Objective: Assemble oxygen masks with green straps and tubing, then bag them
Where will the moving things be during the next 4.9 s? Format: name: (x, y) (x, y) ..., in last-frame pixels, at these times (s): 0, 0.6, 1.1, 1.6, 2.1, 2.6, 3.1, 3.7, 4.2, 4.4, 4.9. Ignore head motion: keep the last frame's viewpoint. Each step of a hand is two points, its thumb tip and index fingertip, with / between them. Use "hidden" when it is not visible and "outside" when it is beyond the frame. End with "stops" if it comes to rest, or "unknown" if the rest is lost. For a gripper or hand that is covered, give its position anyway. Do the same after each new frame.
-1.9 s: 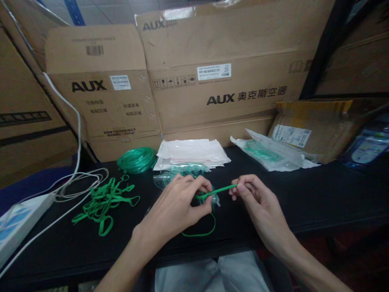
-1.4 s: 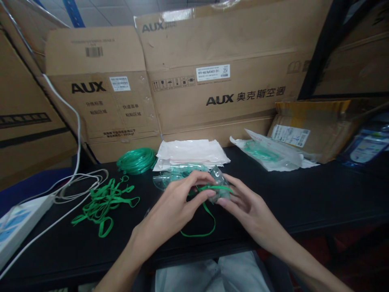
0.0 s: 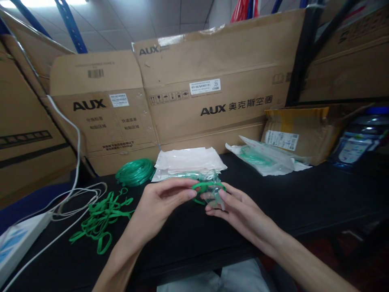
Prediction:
clear green oxygen mask: (214, 195) (213, 195) (215, 195) (215, 199) (215, 201) (214, 207) (215, 208) (214, 208) (215, 215) (215, 222) (214, 218)
green elastic strap: (204, 188) (201, 201) (204, 208) (203, 213) (202, 213) (201, 214) (202, 212) (202, 209) (206, 220) (206, 225) (209, 225)
left hand: (194, 194)/(197, 185) (189, 186)/(192, 185) (196, 196)/(201, 197) (194, 197)/(202, 198) (196, 196)/(200, 193) (196, 197)/(203, 194) (197, 198)/(204, 195) (198, 197)/(206, 195) (209, 206)/(211, 188) (213, 219)/(218, 202) (213, 223)/(218, 205)
right hand: (218, 191)/(209, 189) (218, 203)/(210, 194) (214, 214)/(210, 194) (213, 217)/(209, 198) (212, 219)/(209, 200) (209, 219)/(205, 199) (212, 216)/(206, 199) (218, 214)/(206, 192) (215, 203)/(207, 198) (213, 209)/(208, 208) (212, 212)/(212, 218)

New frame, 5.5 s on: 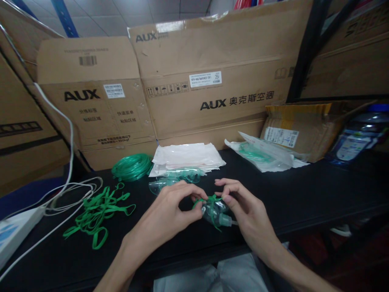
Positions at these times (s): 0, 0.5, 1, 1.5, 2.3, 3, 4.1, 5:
clear green oxygen mask: (216, 213) (209, 216) (194, 203) (200, 204) (188, 189) (199, 209) (228, 177) (223, 184)
green elastic strap: (210, 202) (209, 217) (208, 198) (204, 206) (208, 192) (201, 227) (227, 203) (228, 210)
left hand: (200, 206)/(209, 200) (212, 227)/(213, 208) (197, 210)/(204, 196) (203, 209)/(208, 203) (189, 194)/(194, 190) (199, 180)/(192, 191) (172, 173)/(177, 171) (137, 152)/(134, 151)
right hand: (224, 192)/(224, 203) (217, 202)/(218, 214) (228, 188)/(228, 197) (204, 211)/(211, 202) (241, 188)/(241, 185) (210, 213)/(199, 202) (226, 181)/(220, 182) (223, 186)/(218, 195)

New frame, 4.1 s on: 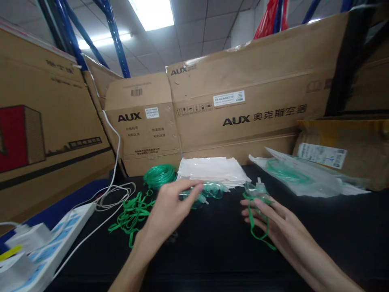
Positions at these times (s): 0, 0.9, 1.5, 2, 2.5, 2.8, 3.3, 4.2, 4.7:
clear green oxygen mask: (257, 195) (251, 202) (251, 202) (250, 202) (252, 202) (251, 202) stops
green elastic strap: (255, 223) (258, 231) (257, 232) (257, 233) (257, 233) (257, 233) stops
green oxygen tube: hidden (160, 168) (154, 165) (144, 148) (157, 155) (149, 138) (163, 162) (148, 151) (145, 163)
left hand: (200, 185)/(204, 184) (164, 162)/(162, 160) (156, 152)/(156, 153) (144, 133)/(142, 131) (157, 140)/(157, 141) (147, 117)/(147, 117) (170, 158)/(167, 157) (142, 132)/(140, 132) (141, 145)/(139, 145)
right hand: (254, 199)/(246, 199) (251, 204)/(246, 213) (251, 206)/(247, 216) (250, 207)/(245, 215) (250, 206)/(246, 213) (251, 207)/(246, 214) (249, 208)/(244, 215) stops

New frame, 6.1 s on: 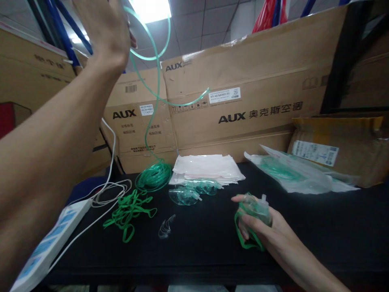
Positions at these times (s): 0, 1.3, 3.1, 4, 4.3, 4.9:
clear green oxygen mask: (257, 211) (178, 130) (327, 53) (240, 216) (273, 193) (278, 168)
green elastic strap: (244, 234) (174, 145) (289, 98) (235, 202) (266, 193) (275, 193)
green oxygen tube: (152, 61) (160, 145) (246, 138) (257, 251) (260, 238) (263, 228)
left hand: outside (162, 124)/(163, 137) (163, 124)/(167, 126) (221, 178)/(229, 175) (226, 168)/(233, 167) (250, 172)/(255, 166)
right hand: (239, 210)/(234, 201) (166, 128)/(167, 127) (307, 38)/(298, 59) (249, 236)/(239, 226) (260, 207)/(250, 192) (258, 175)/(273, 180)

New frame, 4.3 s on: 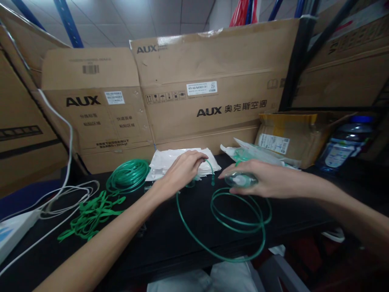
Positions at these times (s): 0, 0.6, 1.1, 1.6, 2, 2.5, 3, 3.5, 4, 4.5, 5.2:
clear green oxygen mask: (241, 179) (246, 157) (278, 199) (259, 183) (226, 191) (225, 190) (223, 193) (221, 217) (218, 213) (213, 210) (214, 196)
green elastic strap: (236, 180) (243, 179) (259, 222) (272, 210) (234, 180) (232, 187) (230, 184) (225, 238) (225, 236) (227, 234) (227, 216)
green oxygen tube: (231, 221) (233, 212) (225, 215) (214, 218) (216, 223) (212, 225) (202, 243) (194, 241) (188, 234) (187, 233) (190, 232)
left hand: (203, 160)/(210, 159) (223, 163)/(228, 157) (212, 244)/(222, 238) (234, 264)/(224, 257) (220, 268)/(221, 269) (186, 209)/(194, 207) (185, 210)/(200, 202) (196, 204)/(202, 199) (196, 201)/(199, 202) (193, 197)/(202, 195) (193, 195)/(198, 193)
right hand: (231, 193)/(223, 181) (230, 165)/(242, 169) (255, 199)/(261, 209) (242, 191)/(254, 198) (231, 198)/(227, 196) (224, 199)/(224, 201) (212, 205)/(212, 192) (209, 230)/(212, 221) (208, 220)/(212, 218) (211, 216)/(204, 197) (204, 201)/(205, 198)

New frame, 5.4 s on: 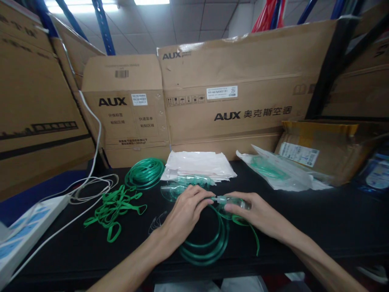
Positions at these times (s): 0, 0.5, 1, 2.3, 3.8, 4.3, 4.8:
clear green oxygen mask: (233, 204) (228, 203) (228, 205) (227, 206) (226, 202) stops
green elastic strap: (248, 225) (246, 219) (245, 222) (249, 227) (239, 214) (249, 230) (249, 231)
green oxygen tube: (205, 238) (206, 239) (206, 244) stops
left hand: (211, 200)/(217, 199) (210, 201)/(214, 201) (211, 203)/(215, 208) (211, 205)/(215, 206) (210, 200)/(212, 199) (203, 202)/(206, 212) (204, 202)/(211, 204)
right hand: (222, 205)/(221, 208) (217, 201)/(218, 207) (216, 204)/(218, 209) (217, 206)/(216, 205) (218, 198)/(221, 210) (214, 209)/(210, 204) (215, 206)/(212, 204)

